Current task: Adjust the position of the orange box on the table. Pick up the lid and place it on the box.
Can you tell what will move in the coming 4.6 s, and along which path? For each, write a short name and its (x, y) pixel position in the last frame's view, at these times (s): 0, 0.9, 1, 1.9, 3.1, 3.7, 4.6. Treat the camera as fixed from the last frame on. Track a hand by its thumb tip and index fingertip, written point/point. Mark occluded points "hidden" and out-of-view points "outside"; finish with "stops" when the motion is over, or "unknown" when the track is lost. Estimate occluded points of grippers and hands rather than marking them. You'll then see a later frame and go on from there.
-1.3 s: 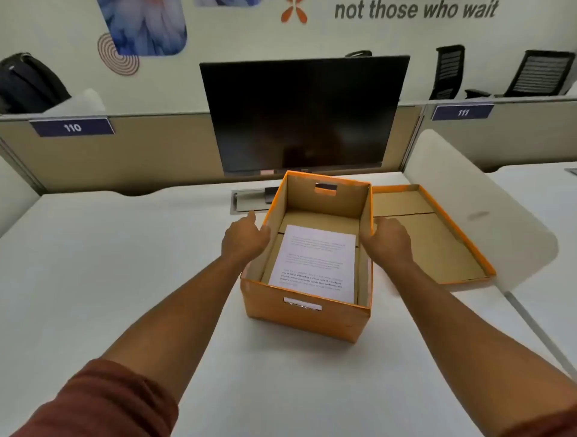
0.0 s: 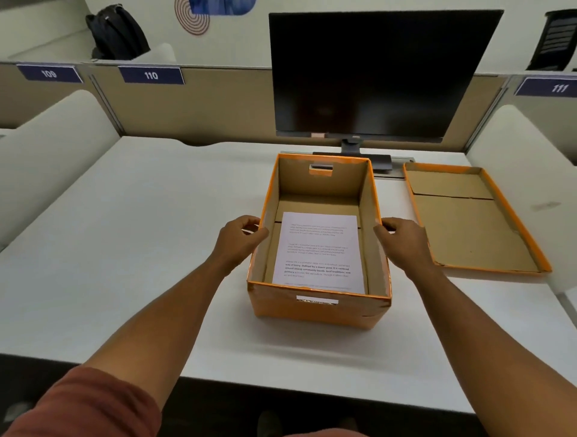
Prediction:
orange box lid: (469, 218) (469, 218) (469, 218) (486, 209) (491, 75) (360, 151) (323, 214)
left hand: (267, 229)/(263, 223) (462, 224)/(456, 218) (470, 234)/(464, 229) (448, 222)/(441, 234) (387, 200)/(399, 213) (271, 188)/(285, 201) (255, 222)/(256, 241)
right hand: (378, 222)/(374, 225) (453, 261)/(457, 252) (451, 263)/(453, 255) (457, 239)/(453, 233) outside (495, 197)/(475, 192) (393, 266)/(396, 260)

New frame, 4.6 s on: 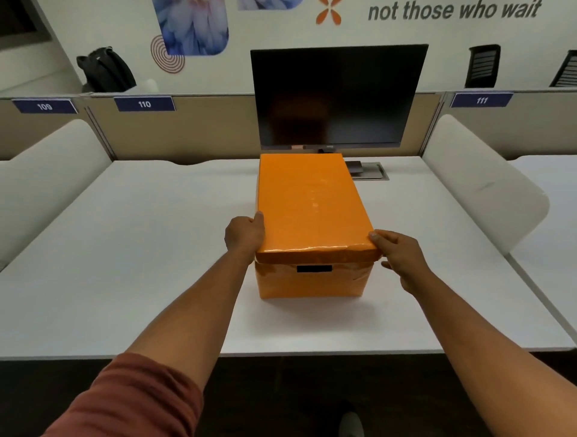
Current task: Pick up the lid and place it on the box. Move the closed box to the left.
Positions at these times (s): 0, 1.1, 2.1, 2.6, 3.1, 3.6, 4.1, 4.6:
orange cardboard box: (312, 270) (312, 270) (310, 246) (289, 231) (180, 220) (84, 212) (58, 208) (40, 205)
orange box lid: (311, 204) (311, 208) (311, 211) (282, 192) (187, 183) (102, 179) (77, 181) (59, 177)
left hand: (257, 210)/(258, 228) (272, 197)/(262, 182) (253, 195)/(268, 217) (233, 184)/(241, 198) (129, 180)/(142, 194) (47, 173)/(60, 187) (36, 178)/(38, 183) (50, 183)/(50, 179)
right hand: (372, 232)/(375, 230) (347, 209)/(354, 199) (360, 197)/(349, 215) (328, 180)/(325, 189) (233, 172)/(233, 180) (144, 170)/(153, 177) (120, 176)/(126, 182) (97, 172)/(116, 171)

